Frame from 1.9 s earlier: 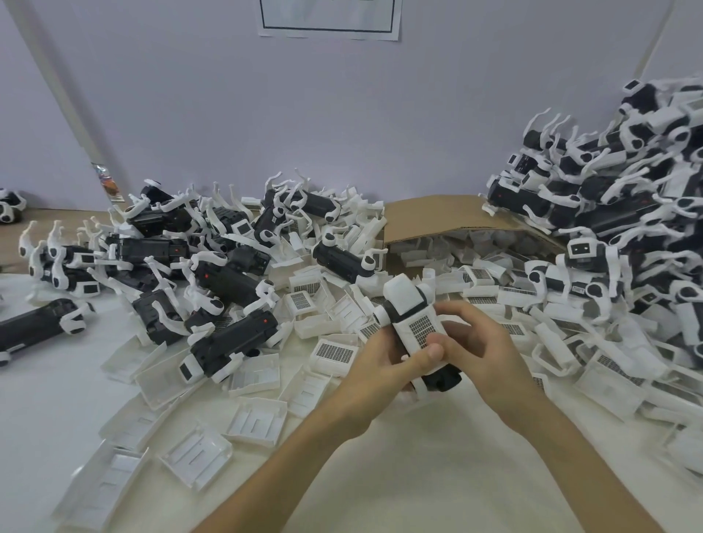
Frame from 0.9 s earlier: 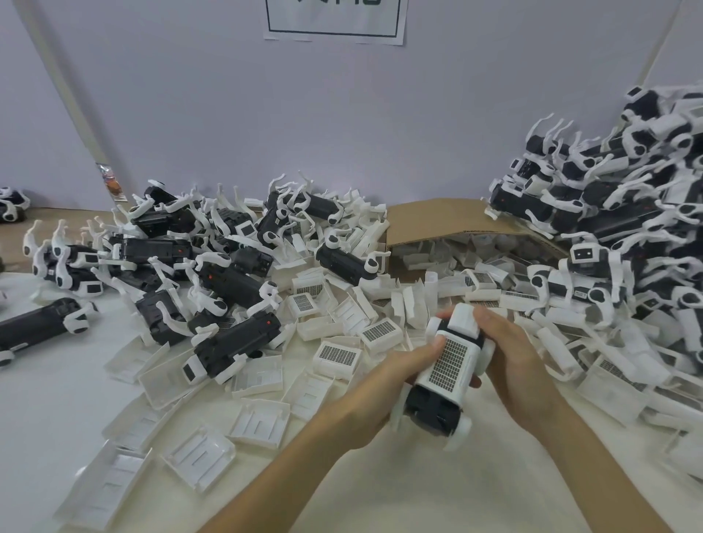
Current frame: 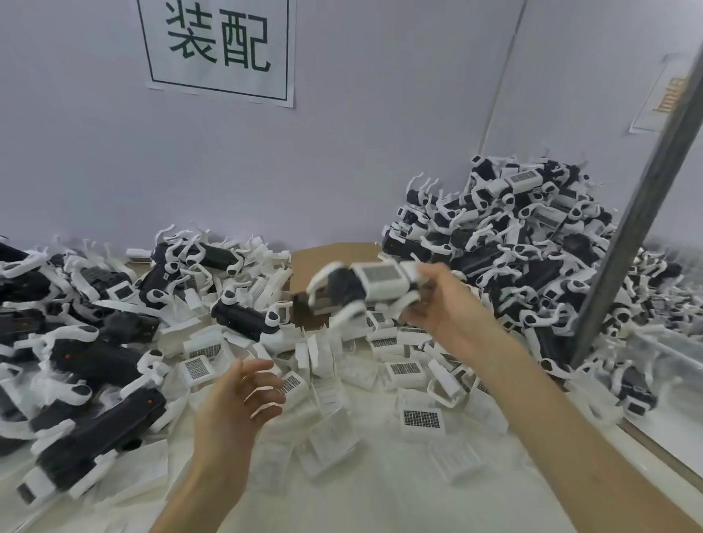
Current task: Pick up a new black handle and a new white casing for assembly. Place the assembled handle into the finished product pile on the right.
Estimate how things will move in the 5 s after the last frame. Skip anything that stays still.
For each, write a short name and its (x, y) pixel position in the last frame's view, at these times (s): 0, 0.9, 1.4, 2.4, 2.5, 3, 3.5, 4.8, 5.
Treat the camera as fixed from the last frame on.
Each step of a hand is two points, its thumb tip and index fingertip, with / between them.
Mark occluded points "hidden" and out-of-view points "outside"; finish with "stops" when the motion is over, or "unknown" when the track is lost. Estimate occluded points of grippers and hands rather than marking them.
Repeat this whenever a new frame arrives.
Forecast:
black and white toy body with casing fitted: (368, 286) (476, 160) stops
black toy body with white legs: (244, 320) (244, 320) (244, 320) (244, 323) (246, 314) (260, 370) (298, 388) (305, 395) (306, 398)
white casing with grid panel: hidden (357, 416) (369, 380) (355, 381) (355, 374) (346, 382) (340, 376) (319, 389) (319, 390)
left hand: (241, 360)/(273, 368) (263, 359)/(282, 364) (185, 342)/(223, 343) (250, 329)/(247, 311) (256, 317)/(243, 302) (259, 357)/(277, 352) (274, 372)/(311, 370) (319, 389)/(328, 367) (325, 393)/(328, 369)
right hand: (408, 270)/(393, 272) (361, 413)/(347, 400) (371, 366)/(370, 369) (356, 382)/(358, 371) (351, 383)/(355, 370) (353, 386)/(353, 382) (339, 384)/(347, 374) (339, 387)/(329, 377) (334, 394)/(329, 377)

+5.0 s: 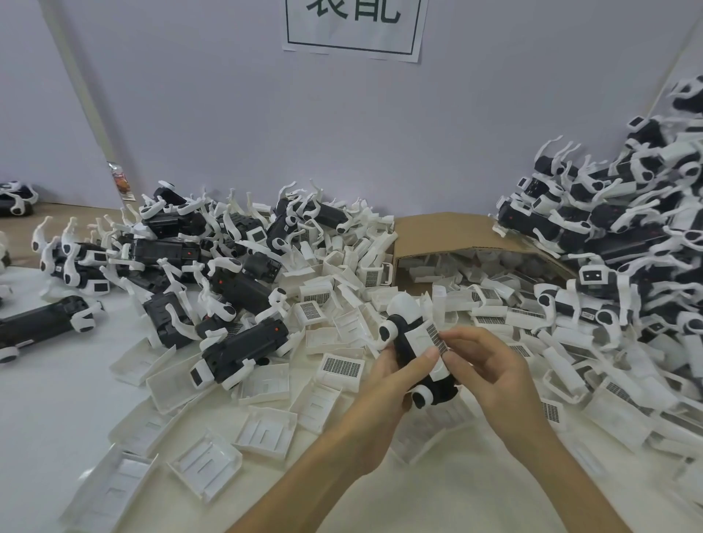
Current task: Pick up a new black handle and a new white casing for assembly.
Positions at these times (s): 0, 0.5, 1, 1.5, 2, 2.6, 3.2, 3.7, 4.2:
black toy body with white legs: (418, 354) (411, 355) (412, 358) (412, 360) (407, 357) (406, 357) (409, 358) (410, 358) (417, 370)
white casing with grid panel: (429, 351) (416, 353) (416, 357) (415, 360) (412, 355) (409, 354) (413, 359) (412, 356) (418, 373)
left hand: (441, 353)/(439, 333) (432, 354)/(430, 336) (430, 350)/(431, 338) (437, 361)/(427, 337) (433, 361)/(428, 340) (439, 358)/(425, 333) (439, 363)/(425, 336) (439, 353)/(436, 340) (438, 349)/(447, 342)
right hand: (442, 358)/(439, 340) (436, 360)/(434, 348) (434, 364)/(424, 347) (431, 374)/(425, 336) (424, 385)/(421, 339) (432, 370)/(414, 342) (426, 378)/(419, 338) (421, 375)/(424, 336) (437, 365)/(436, 349)

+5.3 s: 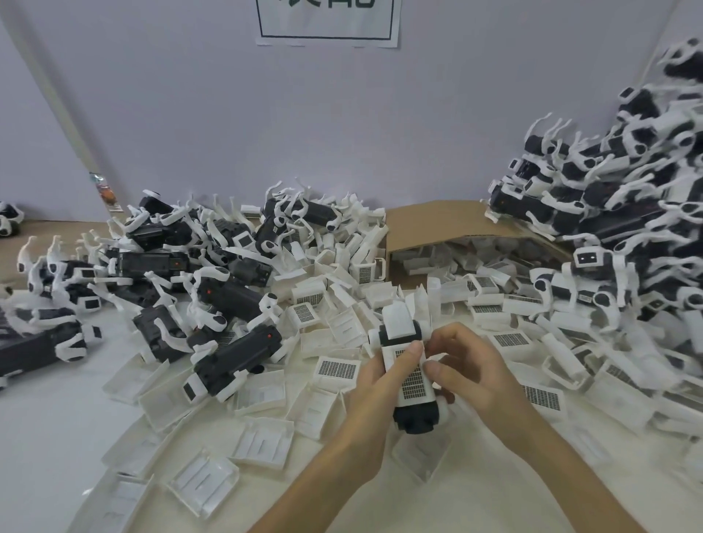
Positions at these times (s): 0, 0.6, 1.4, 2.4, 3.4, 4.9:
black toy body with white legs: (406, 368) (409, 370) (420, 367) (412, 340) (367, 347) (382, 342)
white casing with grid panel: (409, 374) (412, 376) (423, 373) (431, 334) (353, 341) (382, 339)
left hand: (424, 350)/(426, 339) (429, 352)/(429, 339) (444, 360)/(445, 339) (431, 370)/(432, 329) (327, 298)/(390, 335) (386, 321)/(402, 337)
right hand: (423, 363)/(426, 353) (427, 367)/(427, 354) (439, 362)/(438, 318) (426, 366)/(436, 316) (395, 388)/(407, 360) (400, 374)/(390, 378)

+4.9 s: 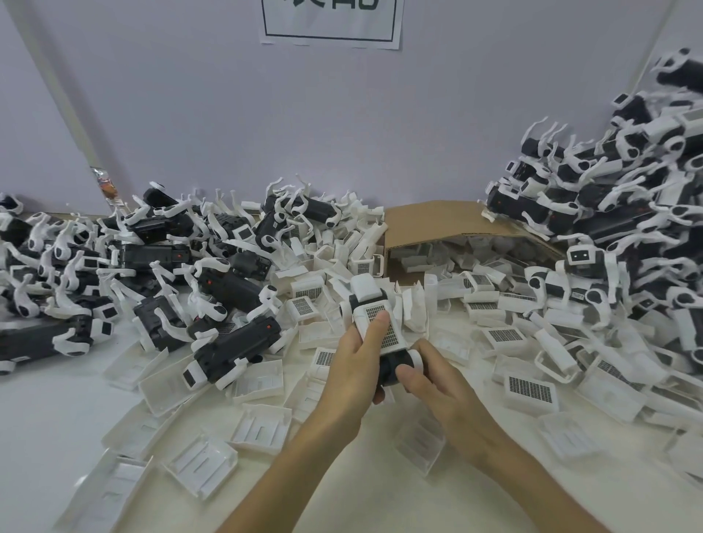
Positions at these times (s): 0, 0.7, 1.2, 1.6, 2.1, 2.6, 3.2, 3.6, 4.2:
black toy body with white legs: (380, 332) (379, 334) (405, 337) (406, 340) (416, 329) (396, 331) (472, 372) outside hidden
white casing with grid panel: (380, 329) (379, 330) (408, 340) (408, 343) (420, 338) (392, 329) (472, 375) outside hidden
left hand: (384, 311)/(399, 328) (388, 312)/(399, 322) (413, 323)/(423, 316) (414, 327)/(429, 328) (416, 329)/(431, 320) (377, 309)/(423, 319) (372, 300)/(415, 337) (369, 309)/(408, 347) (371, 318)/(383, 320)
right hand: (397, 361)/(387, 367) (398, 361)/(388, 365) (410, 345)/(404, 352) (407, 345)/(407, 355) (415, 349)/(424, 341) (414, 347)/(412, 323) (469, 344)/(464, 328) outside (412, 368)/(406, 362)

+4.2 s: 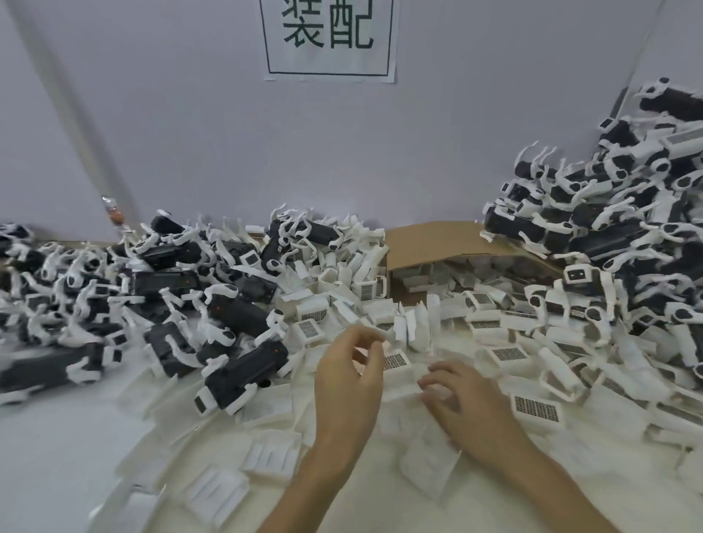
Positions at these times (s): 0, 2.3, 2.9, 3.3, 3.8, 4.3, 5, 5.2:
black toy body with white legs: (244, 374) (423, 349) (388, 356) (399, 375) (385, 367) (376, 362) (391, 373) (394, 374)
white casing with grid panel: hidden hidden hidden (475, 373) (439, 369) (430, 360) (438, 353) (427, 359)
left hand: (376, 341)/(389, 343) (452, 411)/(470, 422) (403, 335)/(404, 343) (447, 381)/(435, 367) (425, 370)/(419, 364) (412, 365)/(404, 365) (402, 337)/(417, 363) (406, 341)/(419, 344)
right hand: (418, 390)/(412, 383) (437, 361)/(428, 347) (419, 394)/(407, 346) (478, 369)/(454, 363) (437, 378)/(427, 357) (435, 381)/(430, 343) (427, 377)/(436, 329) (423, 381)/(421, 341)

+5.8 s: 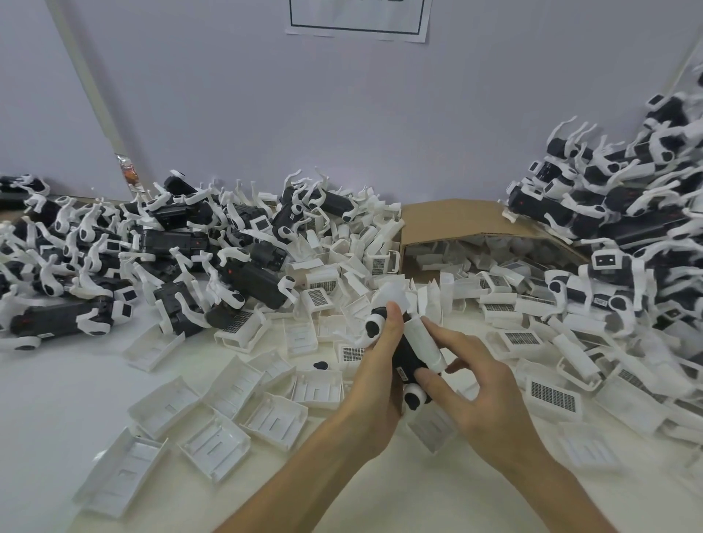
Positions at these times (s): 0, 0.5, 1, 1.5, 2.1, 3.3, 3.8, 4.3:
black toy body with white legs: (400, 345) (398, 352) (398, 351) (400, 352) (416, 360) (445, 385) (392, 344) (395, 332)
white casing with grid panel: (424, 344) (411, 348) (405, 347) (405, 348) (420, 362) (449, 388) (397, 343) (404, 331)
left hand: (405, 306)/(435, 321) (395, 304)/(439, 323) (437, 335)/(437, 329) (432, 362)/(441, 348) (457, 365)/(454, 365) (475, 420)/(473, 402) (423, 327)/(433, 333) (399, 305)/(420, 311)
right hand: (420, 375)/(421, 322) (416, 370)/(419, 327) (425, 360)/(409, 325) (419, 366)/(404, 333) (420, 376)/(406, 350) (445, 367)/(426, 348) (415, 385)/(415, 326) (416, 368)/(411, 318)

